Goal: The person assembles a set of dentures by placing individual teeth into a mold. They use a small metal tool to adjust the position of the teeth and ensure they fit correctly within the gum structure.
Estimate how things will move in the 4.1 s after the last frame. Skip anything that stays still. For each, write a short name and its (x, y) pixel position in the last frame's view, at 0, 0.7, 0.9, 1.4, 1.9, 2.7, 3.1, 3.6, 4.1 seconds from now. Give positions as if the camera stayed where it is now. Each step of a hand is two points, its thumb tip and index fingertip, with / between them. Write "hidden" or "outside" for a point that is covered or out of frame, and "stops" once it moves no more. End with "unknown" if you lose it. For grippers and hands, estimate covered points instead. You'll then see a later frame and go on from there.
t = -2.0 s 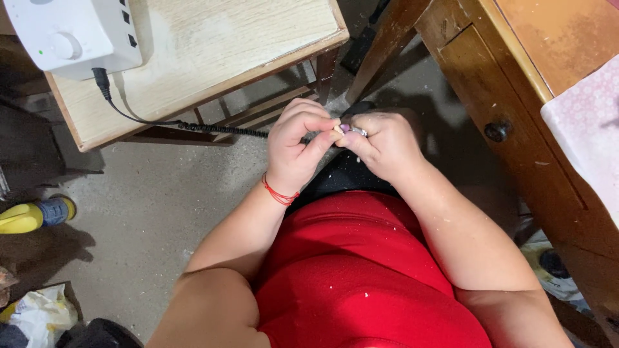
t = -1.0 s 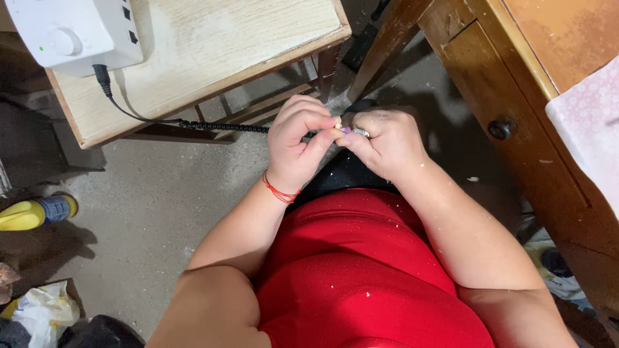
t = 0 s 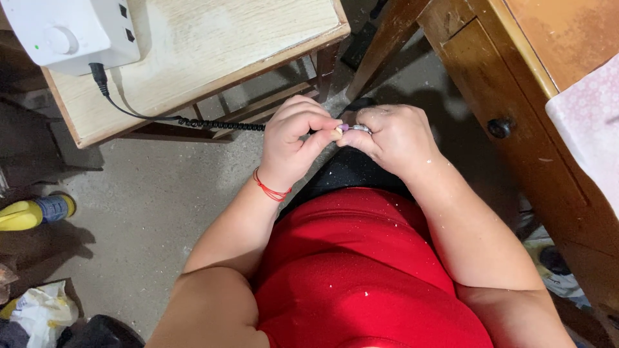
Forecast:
rotary grinder handpiece with purple bit: (363, 129) (364, 129) (363, 130) (362, 133) (362, 132) (362, 135) (388, 143) (384, 141) (406, 136)
left hand: (342, 128)/(339, 124) (340, 128)/(337, 123) (340, 128)/(337, 122) (340, 127)/(337, 122) (341, 128)/(339, 121) (336, 126)/(333, 121) (347, 130)/(344, 120) (345, 130)/(345, 121) (348, 124)/(349, 116)
right hand: (339, 136)/(362, 131) (340, 132)/(361, 134) (339, 131)/(361, 134) (339, 130)/(360, 136) (340, 132)/(358, 140) (337, 131)/(348, 134) (346, 125)/(349, 137) (345, 130)/(344, 134) (352, 130)/(354, 131)

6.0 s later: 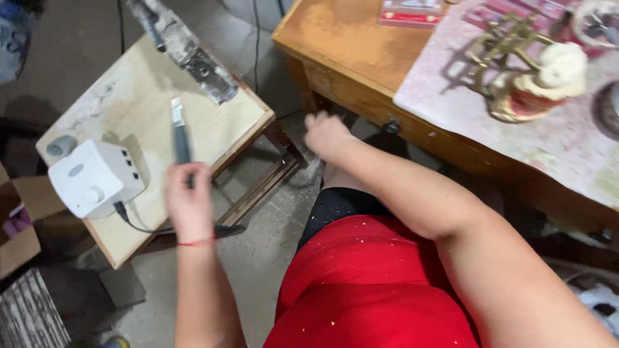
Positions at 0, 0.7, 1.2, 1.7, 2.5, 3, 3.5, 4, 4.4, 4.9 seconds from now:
rotary grinder handpiece with purple bit: (181, 143) (169, 151) stops
slim metal wax carving tool: hidden outside outside outside outside (612, 122) outside outside outside outside
brass articulator with plaster dental casts: (527, 72) (527, 72) (527, 72) (528, 75) (510, 80) (508, 68) (509, 62) (515, 64) (532, 65) (496, 77)
pink wax upper denture with teeth: (534, 99) (534, 99) (534, 99) (534, 99) (534, 99) (568, 123) outside (597, 27) (609, 34) (518, 49)
left hand: (206, 167)/(204, 168) (317, 161)/(316, 158) (598, 151)/(599, 152) (507, 66)/(590, 19) (503, 55)/(523, 39) (533, 41)/outside (539, 33)/outside (563, 49)/outside (587, 63)/outside (531, 60)/outside
right hand: (317, 143)/(315, 140) (464, 227)/(452, 215) outside outside outside (555, 146)/(587, 137) (606, 62)/outside (553, 52)/outside (562, 68)/outside outside

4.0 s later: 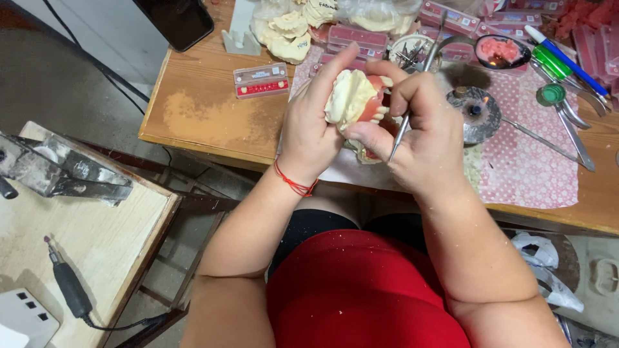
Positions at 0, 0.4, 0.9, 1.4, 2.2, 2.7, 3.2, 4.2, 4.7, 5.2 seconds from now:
slim metal wax carving tool: (418, 89) (425, 96) (485, 122) (511, 142) (516, 148) (515, 147) (514, 149) (511, 147) stops
brass articulator with plaster dental casts: (352, 114) (361, 117) (345, 125) (351, 119) stops
pink wax upper denture with teeth: (377, 100) (388, 104) (348, 105) (337, 101) (333, 109) (332, 111) (336, 108) stops
left hand: (371, 109)/(352, 53) (381, 132)/(363, 58) (358, 114)/(344, 50) (363, 105)/(324, 48) (366, 138)/(321, 44) (365, 131)/(339, 58) (364, 127)/(352, 82) (371, 113)/(372, 97) (368, 118)/(367, 98) (364, 119)/(364, 98)
right hand: (352, 129)/(402, 112) (363, 141)/(408, 121) (445, 134)/(452, 105) (507, 136)/(514, 137) (509, 143)/(507, 138) (509, 143)/(507, 139) (510, 146)/(508, 140) (505, 145)/(502, 141) stops

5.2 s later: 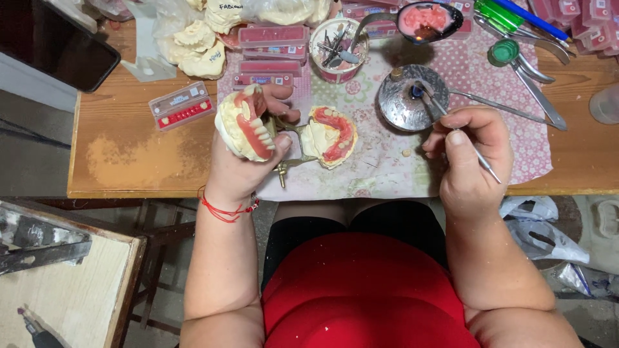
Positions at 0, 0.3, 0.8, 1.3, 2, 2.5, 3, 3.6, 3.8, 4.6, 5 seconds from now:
slim metal wax carving tool: (458, 132) (459, 131) (458, 132) (458, 132) (457, 133) (430, 166) (366, 186) stops
right hand: (454, 132)/(451, 124) (454, 131)/(451, 124) (454, 131)/(450, 124) (454, 131)/(451, 124) (453, 132)/(449, 125) (425, 158)/(412, 152) (363, 197)/(352, 181) (361, 194)/(350, 183) stops

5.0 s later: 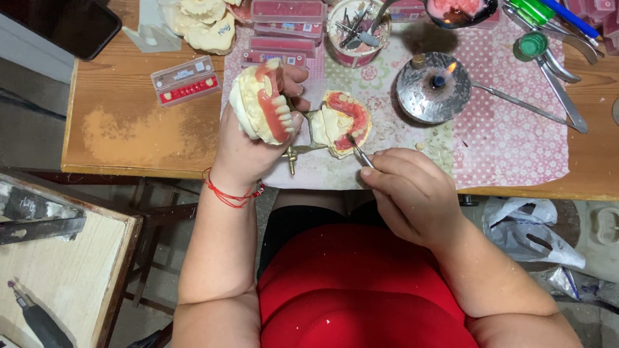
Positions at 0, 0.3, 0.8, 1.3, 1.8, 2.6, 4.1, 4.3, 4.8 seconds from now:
slim metal wax carving tool: (378, 180) (379, 179) (379, 179) (379, 180) (380, 178) (529, 77) (379, 177) (381, 178) (517, 107)
right hand: (379, 186)/(367, 175) (382, 186)/(369, 176) (380, 186)/(369, 178) (383, 189)/(368, 177) (381, 185)/(369, 175) (514, 71)/(509, 51) (380, 186)/(368, 177) (381, 185)/(369, 176) (490, 98)/(505, 91)

